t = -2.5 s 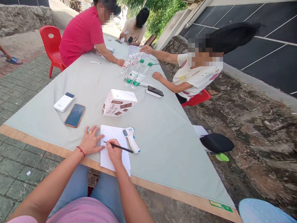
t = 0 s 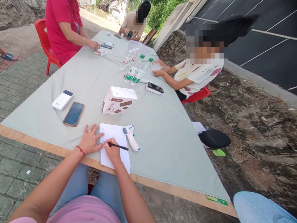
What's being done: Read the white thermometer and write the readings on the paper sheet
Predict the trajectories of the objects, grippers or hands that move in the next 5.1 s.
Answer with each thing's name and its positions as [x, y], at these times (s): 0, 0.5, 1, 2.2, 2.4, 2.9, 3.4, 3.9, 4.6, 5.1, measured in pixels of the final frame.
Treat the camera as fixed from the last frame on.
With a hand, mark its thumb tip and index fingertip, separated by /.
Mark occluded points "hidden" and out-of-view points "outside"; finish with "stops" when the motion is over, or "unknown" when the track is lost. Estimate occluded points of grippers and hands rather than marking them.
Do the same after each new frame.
white infrared thermometer: [131, 137] [131, 137] [131, 137] [131, 127] [129, 124] [115, 123] [116, 124] [116, 124] [130, 136] [139, 141]
white Super Meal snack box: [119, 101] [119, 101] [119, 101] [105, 110] [105, 112] [105, 114] [107, 114] [106, 114] [113, 107] [118, 97]
left hand: [102, 144]/[104, 135] [102, 144]/[104, 134] [101, 144]/[103, 134] [96, 113]/[94, 108] [95, 117]/[93, 111] [97, 120]/[94, 113] [98, 120]/[95, 114] [98, 120]/[95, 113] [104, 114]/[100, 107] [104, 110]/[101, 102]
right hand: [106, 143]/[106, 144] [106, 143]/[106, 144] [116, 139]/[111, 130] [125, 130]/[130, 126] [120, 130]/[120, 127] [109, 125]/[109, 130] [109, 126]/[108, 129] [109, 126]/[109, 129] [124, 136]/[119, 137] [131, 144]/[128, 137]

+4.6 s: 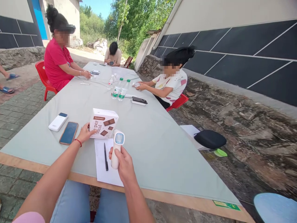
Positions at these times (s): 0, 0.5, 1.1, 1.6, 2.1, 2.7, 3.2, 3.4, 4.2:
black pen: [106, 157] [106, 157] [106, 157] [108, 156] [114, 159] [112, 160] [109, 160] stops
white infrared thermometer: [117, 147] [127, 151] [124, 147] [125, 151] stops
white Super Meal snack box: [103, 124] [108, 115] stops
left hand: [98, 130]/[94, 125] [99, 127]/[95, 120] [100, 164]/[99, 149] [101, 164]/[99, 150] [100, 163]/[99, 150] stops
right hand: [115, 148]/[111, 150] [122, 156]/[120, 150] [122, 152]/[125, 148] [110, 153]/[108, 148] [110, 155]/[106, 151] [104, 160]/[103, 159] [102, 160]/[101, 161] stops

